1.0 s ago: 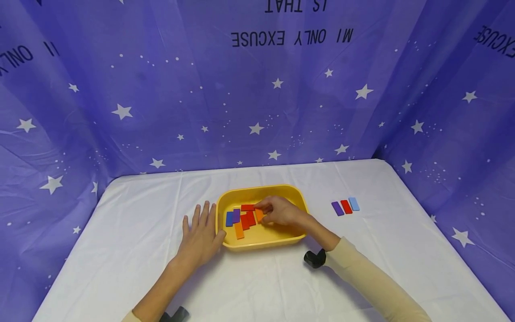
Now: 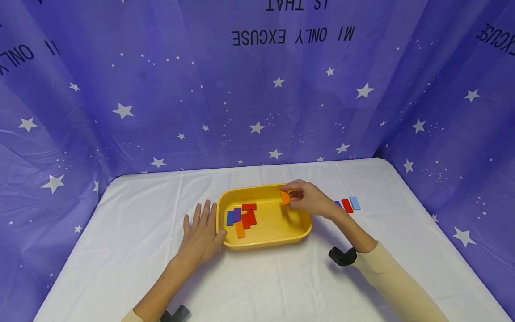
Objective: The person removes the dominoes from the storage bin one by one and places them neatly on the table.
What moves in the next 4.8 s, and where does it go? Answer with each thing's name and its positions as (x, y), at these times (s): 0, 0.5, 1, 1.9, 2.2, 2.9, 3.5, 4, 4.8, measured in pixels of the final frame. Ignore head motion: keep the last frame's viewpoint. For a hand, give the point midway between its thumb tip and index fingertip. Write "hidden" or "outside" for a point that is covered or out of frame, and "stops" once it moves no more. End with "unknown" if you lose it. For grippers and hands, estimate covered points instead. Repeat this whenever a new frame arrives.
orange domino: (285, 198) (309, 192) (335, 194) (364, 202) (367, 204) (364, 204) stops
right hand: (283, 198) (308, 193) (333, 195) (363, 201) (365, 203) (363, 204) (364, 196) (346, 189) (302, 195)

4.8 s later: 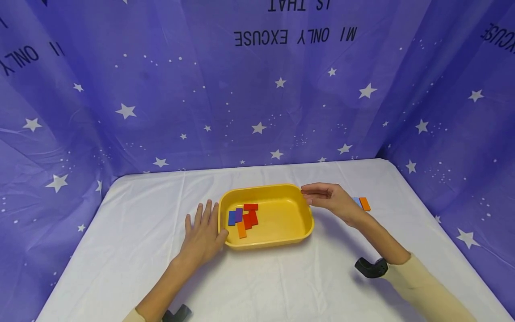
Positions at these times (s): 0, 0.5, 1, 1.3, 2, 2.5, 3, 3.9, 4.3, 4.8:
red domino: (251, 207) (251, 207) (251, 207) (251, 207) (251, 207) (250, 208) (251, 209) (254, 210) (256, 204) (270, 195)
right hand: (304, 196) (279, 202) (262, 208) (257, 207) (253, 206) (252, 208) (252, 209) (255, 211) (256, 207) (271, 197)

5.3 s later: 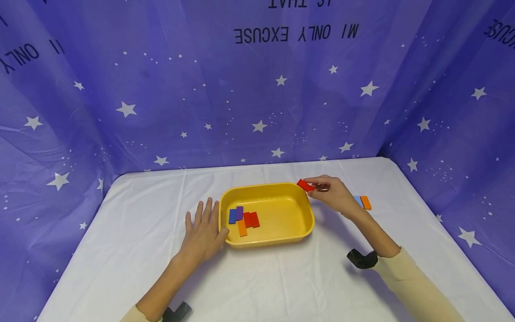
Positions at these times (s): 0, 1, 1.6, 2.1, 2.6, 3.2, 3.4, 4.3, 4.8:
red domino: (306, 186) (361, 189) (375, 196) (377, 202) stops
right hand: (306, 188) (364, 191) (376, 197) (380, 201) (378, 204) (378, 204) (378, 202) (345, 195) (320, 199)

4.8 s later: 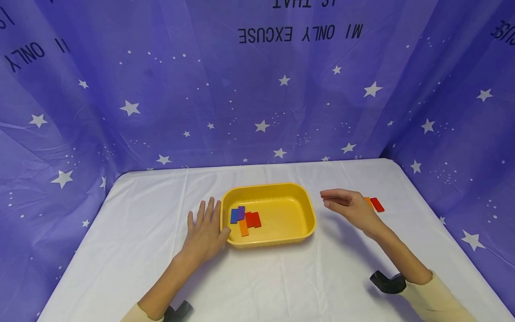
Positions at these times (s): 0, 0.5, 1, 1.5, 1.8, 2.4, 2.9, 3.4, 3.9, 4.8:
red domino: (257, 219) (257, 219) (257, 219) (257, 219) (257, 219) (257, 219) (256, 219) (257, 217) (259, 210) (299, 190)
right hand: (323, 199) (294, 204) (275, 211) (262, 214) (256, 217) (254, 217) (254, 221) (254, 219) (256, 212) (297, 191)

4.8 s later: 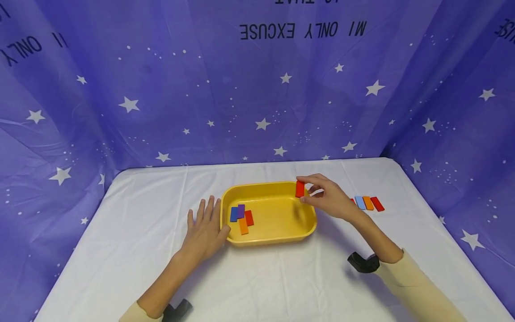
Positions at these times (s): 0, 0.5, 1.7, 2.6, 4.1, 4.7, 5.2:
red domino: (300, 189) (337, 195) (353, 224) stops
right hand: (298, 190) (335, 196) (354, 226) (352, 226) (335, 215) (308, 214) (283, 215)

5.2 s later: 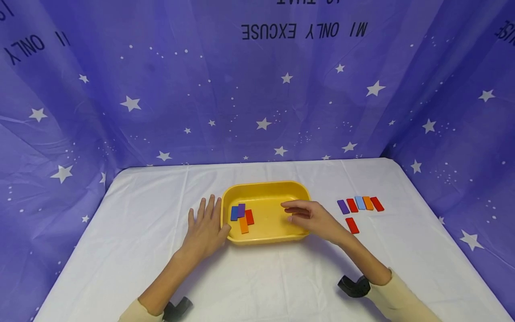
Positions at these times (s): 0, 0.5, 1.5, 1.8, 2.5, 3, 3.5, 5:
red domino: (249, 217) (249, 217) (249, 217) (249, 217) (250, 217) (251, 216) (255, 210) (335, 199)
right hand: (284, 214) (269, 212) (249, 214) (247, 213) (247, 218) (248, 218) (251, 211) (334, 200)

